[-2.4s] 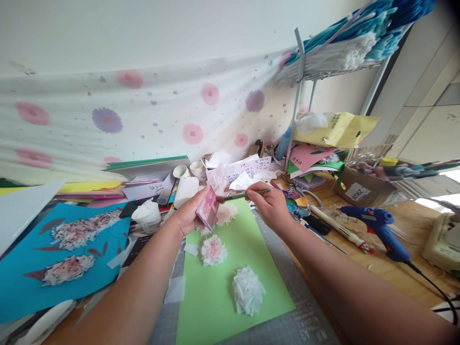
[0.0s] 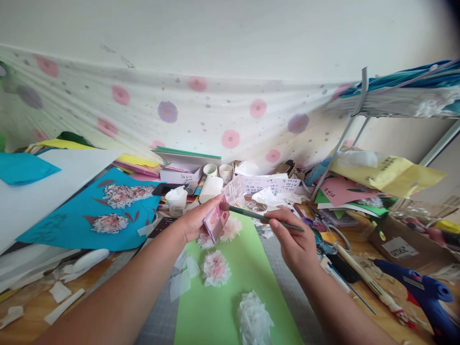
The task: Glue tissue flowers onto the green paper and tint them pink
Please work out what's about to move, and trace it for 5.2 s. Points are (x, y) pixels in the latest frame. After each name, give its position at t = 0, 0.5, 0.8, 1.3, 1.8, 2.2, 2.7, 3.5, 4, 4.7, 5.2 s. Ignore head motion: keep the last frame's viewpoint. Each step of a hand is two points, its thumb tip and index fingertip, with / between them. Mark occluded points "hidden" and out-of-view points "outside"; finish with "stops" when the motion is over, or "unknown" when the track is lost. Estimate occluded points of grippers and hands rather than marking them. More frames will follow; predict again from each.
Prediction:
pink blush palette with clear lid: (216, 218) (214, 219) (215, 217) (215, 218) (208, 213) (207, 213) (208, 213) (229, 213) stops
dark green makeup brush: (259, 218) (258, 219) (252, 222) (248, 225) (244, 231) (257, 221) (270, 217) (270, 211) (267, 216) (263, 219) (259, 219)
left hand: (223, 196)/(230, 209) (222, 198)/(228, 208) (223, 197)/(228, 207) (223, 198)/(227, 208) (214, 192)/(218, 201) (215, 193)/(218, 200) (215, 193)/(218, 202) (235, 194)/(241, 205) (234, 193)/(238, 207) stops
right hand: (271, 222)/(265, 223) (265, 224)/(260, 224) (262, 228)/(256, 226) (258, 230)/(252, 229) (252, 229)/(249, 232) (261, 223)/(258, 227) (272, 215)/(270, 220) (280, 212)/(274, 216) (275, 216)/(269, 219) (270, 219)/(265, 222) (265, 223)/(259, 223)

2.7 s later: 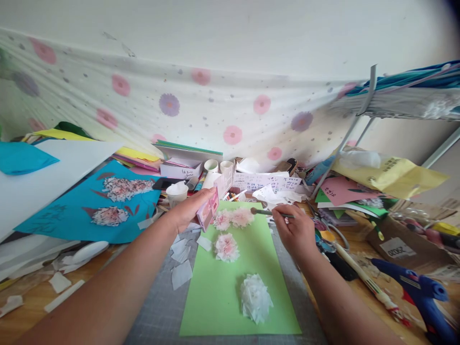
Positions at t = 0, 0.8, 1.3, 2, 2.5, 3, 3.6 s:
pink blush palette with clear lid: (209, 208) (230, 209) stops
dark green makeup brush: (272, 214) (272, 207) (269, 212) (266, 215) stops
left hand: (217, 188)/(220, 197) (238, 189)/(242, 201) (236, 189)/(240, 203) (235, 190)/(240, 204) (238, 191)/(239, 205) (237, 190)/(239, 205) (237, 190)/(239, 202)
right hand: (274, 212)/(272, 216) (283, 209)/(277, 213) (277, 213)/(272, 216) (273, 216)/(268, 218) (267, 219)/(261, 219) (271, 221)/(266, 220) (271, 218)/(266, 218)

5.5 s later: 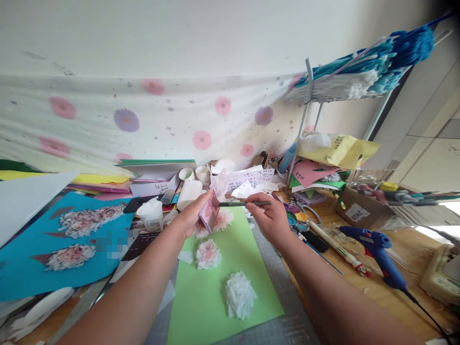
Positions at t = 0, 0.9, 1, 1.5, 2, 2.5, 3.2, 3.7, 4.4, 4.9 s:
pink blush palette with clear lid: (210, 209) (195, 202) (196, 202) (196, 204) (198, 206) (203, 213) (170, 215) (161, 234) (181, 251) (180, 253)
dark green makeup brush: (243, 204) (240, 212) (237, 217) (231, 224) (234, 217) (239, 203) (228, 222) (225, 223) (229, 226) (221, 242)
left hand: (214, 190)/(219, 204) (198, 182)/(205, 192) (197, 182)/(205, 192) (197, 184)/(206, 195) (201, 187)/(207, 197) (207, 192)/(212, 202) (167, 195)/(179, 202) (165, 215)/(173, 213) (183, 227)/(198, 224) (186, 229)/(200, 229)
right hand: (251, 202)/(248, 203) (245, 209)/(241, 212) (243, 212)/(240, 216) (237, 218)/(235, 223) (241, 213)/(238, 216) (246, 206)/(242, 205) (235, 217)/(232, 220) (231, 222)/(229, 223) (243, 220)/(240, 223) (230, 236)/(229, 243)

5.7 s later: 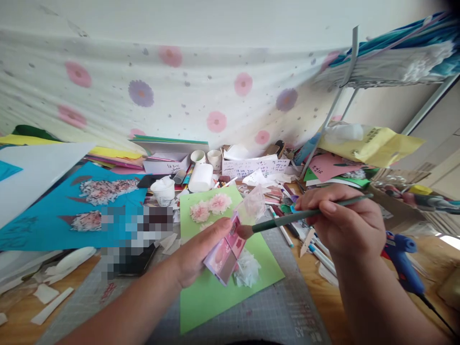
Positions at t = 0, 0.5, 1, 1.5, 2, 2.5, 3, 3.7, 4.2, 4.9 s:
dark green makeup brush: (302, 215) (288, 238) (286, 237) (292, 234) (282, 238) (276, 243) (266, 251) (255, 281) (264, 260) (288, 230)
left hand: (231, 220)/(246, 231) (235, 223)/(249, 244) (237, 221)/(249, 239) (236, 223)/(248, 233) (238, 226)/(245, 227) (241, 232)/(244, 237) (239, 232)/(243, 243) (240, 232)/(241, 243) (239, 230)/(241, 241) (239, 234)/(244, 240)
right hand: (316, 204)/(312, 208) (294, 237)/(291, 247) (292, 240)/(285, 246) (292, 233)/(288, 238) (282, 222)/(291, 239) (275, 227)/(285, 242) (268, 239)/(275, 248) (257, 273)/(267, 280) (268, 245)/(278, 256) (301, 219)/(295, 229)

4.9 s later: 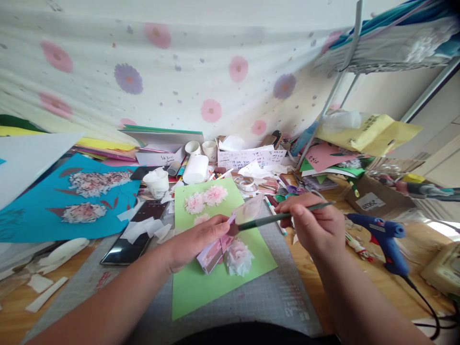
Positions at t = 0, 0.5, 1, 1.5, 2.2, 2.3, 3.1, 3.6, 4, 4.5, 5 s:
pink blush palette with clear lid: (218, 243) (214, 239) (212, 239) (207, 233) (206, 232) (206, 232) (206, 232) (206, 232) (205, 235) (218, 248) (219, 248)
dark green makeup brush: (278, 218) (261, 223) (265, 219) (270, 221) (252, 230) (256, 227) (249, 238) (266, 231) (276, 217) (291, 225) (287, 226)
left hand: (230, 223)/(236, 229) (224, 217)/(233, 222) (222, 216)/(230, 219) (215, 211)/(224, 212) (214, 209)/(224, 212) (214, 209)/(224, 212) (214, 211)/(223, 211) (213, 211)/(221, 209) (214, 211)/(224, 212) (227, 219)/(244, 237) (229, 221)/(244, 238)
right hand: (292, 207)/(286, 217) (268, 207)/(270, 220) (268, 205)/(268, 218) (273, 205)/(276, 218) (258, 214)/(258, 226) (262, 210)/(261, 222) (256, 224)/(258, 237) (271, 215)/(271, 228) (286, 201)/(283, 211) (304, 213)/(295, 221) (305, 220)/(294, 228)

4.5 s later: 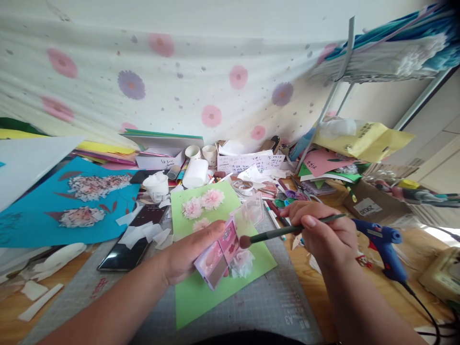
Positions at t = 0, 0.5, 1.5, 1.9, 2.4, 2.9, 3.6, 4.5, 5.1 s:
pink blush palette with clear lid: (218, 253) (219, 253) (218, 252) (216, 250) (216, 250) (217, 250) (216, 247) (202, 229) (193, 209)
dark green makeup brush: (291, 230) (287, 231) (289, 238) (292, 236) (289, 235) (297, 230) (281, 240) (295, 229) (276, 230)
left hand: (228, 224)/(244, 242) (229, 226)/(244, 243) (229, 225)/(245, 239) (224, 221)/(244, 242) (224, 221)/(242, 241) (224, 221)/(241, 237) (222, 215)/(240, 239) (203, 205)/(223, 213) (177, 191)/(197, 182)
right hand: (304, 219)/(294, 227) (305, 225)/(294, 233) (301, 229)/(291, 238) (303, 230)/(295, 241) (299, 229)/(291, 240) (319, 227)/(302, 230) (295, 231)/(287, 242) (308, 216)/(298, 229) (282, 206)/(280, 222)

